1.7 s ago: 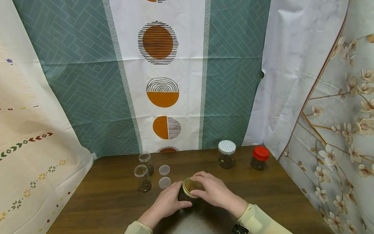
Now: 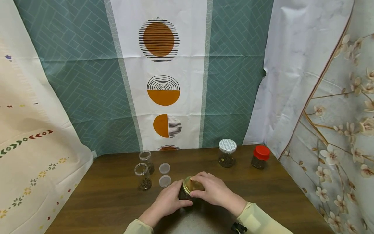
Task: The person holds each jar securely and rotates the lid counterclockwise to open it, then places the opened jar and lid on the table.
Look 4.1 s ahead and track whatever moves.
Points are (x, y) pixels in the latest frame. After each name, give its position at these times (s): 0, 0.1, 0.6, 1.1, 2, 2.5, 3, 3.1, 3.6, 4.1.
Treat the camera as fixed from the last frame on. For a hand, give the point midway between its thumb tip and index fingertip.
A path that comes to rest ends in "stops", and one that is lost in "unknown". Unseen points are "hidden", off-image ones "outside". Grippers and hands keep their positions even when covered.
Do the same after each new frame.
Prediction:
gold metal lid: (192, 186) (192, 186) (192, 186) (192, 186) (192, 186) (192, 186) (192, 186) (192, 185) (195, 182) (200, 179)
right hand: (189, 188) (189, 188) (189, 188) (189, 189) (189, 188) (189, 189) (189, 187) (189, 187) (191, 185) (196, 181)

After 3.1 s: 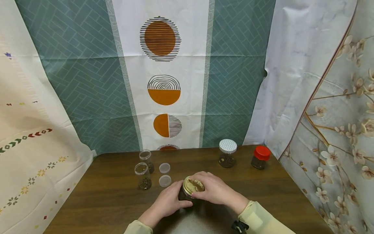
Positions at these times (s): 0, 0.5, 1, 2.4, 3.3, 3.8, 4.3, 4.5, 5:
short clear jar of dried tea: (186, 194) (187, 193) (189, 191) (189, 181) (189, 180) (188, 178) (186, 173) (186, 171) (184, 167)
gold metal lid: (192, 185) (196, 182) (200, 179) (207, 180) (207, 182) (207, 182) (205, 177) (204, 175) (202, 170)
left hand: (188, 194) (188, 195) (187, 193) (185, 184) (186, 178) (187, 177) (184, 171) (183, 169) (182, 165)
right hand: (189, 187) (192, 185) (196, 181) (205, 183) (204, 186) (206, 190) (204, 186) (203, 183) (201, 178)

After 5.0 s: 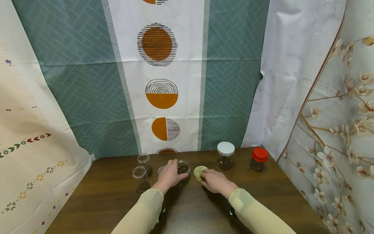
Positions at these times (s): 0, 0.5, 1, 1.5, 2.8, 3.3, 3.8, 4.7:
short clear jar of dried tea: (182, 170) (181, 167) (180, 165) (180, 164) stops
gold metal lid: (200, 173) (199, 170) (197, 168) stops
left hand: (180, 168) (179, 165) (178, 162) (178, 162) (181, 164) (185, 167) (190, 169) (197, 171)
right hand: (199, 181) (197, 178) (196, 175) (195, 174) (200, 173) (212, 171) (222, 165) (224, 160)

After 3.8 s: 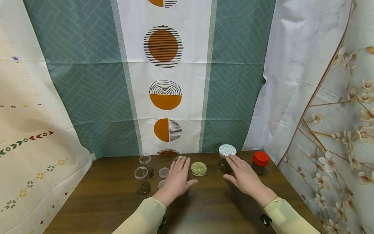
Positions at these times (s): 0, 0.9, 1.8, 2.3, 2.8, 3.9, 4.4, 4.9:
tall clear jar of dried tea: (225, 164) (224, 163) (224, 163) (222, 165) (220, 169) (214, 182) (208, 187) (202, 192)
white checkered lid: (227, 150) (227, 150) (227, 151) (225, 153) (222, 157) (215, 168) (209, 173) (203, 178)
left hand: (192, 170) (200, 173) (200, 176) (200, 178) (200, 179) (195, 182) unknown
right hand: (224, 168) (226, 163) (226, 162) (224, 165) (222, 169) (218, 182) (212, 188) (207, 193)

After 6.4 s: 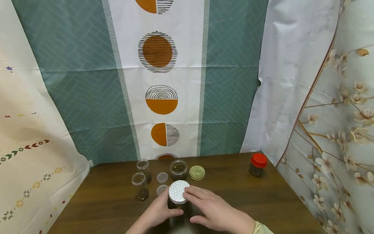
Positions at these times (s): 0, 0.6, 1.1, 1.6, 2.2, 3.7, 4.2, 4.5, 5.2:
tall clear jar of dried tea: (179, 206) (179, 205) (178, 205) (178, 203) (182, 200) stops
white checkered lid: (179, 191) (179, 191) (180, 190) (183, 190) (189, 187) (194, 191) stops
left hand: (179, 198) (179, 198) (178, 199) (179, 200) (180, 204) (183, 203) stops
right hand: (185, 208) (185, 207) (186, 207) (188, 205) (192, 201) (185, 191) stops

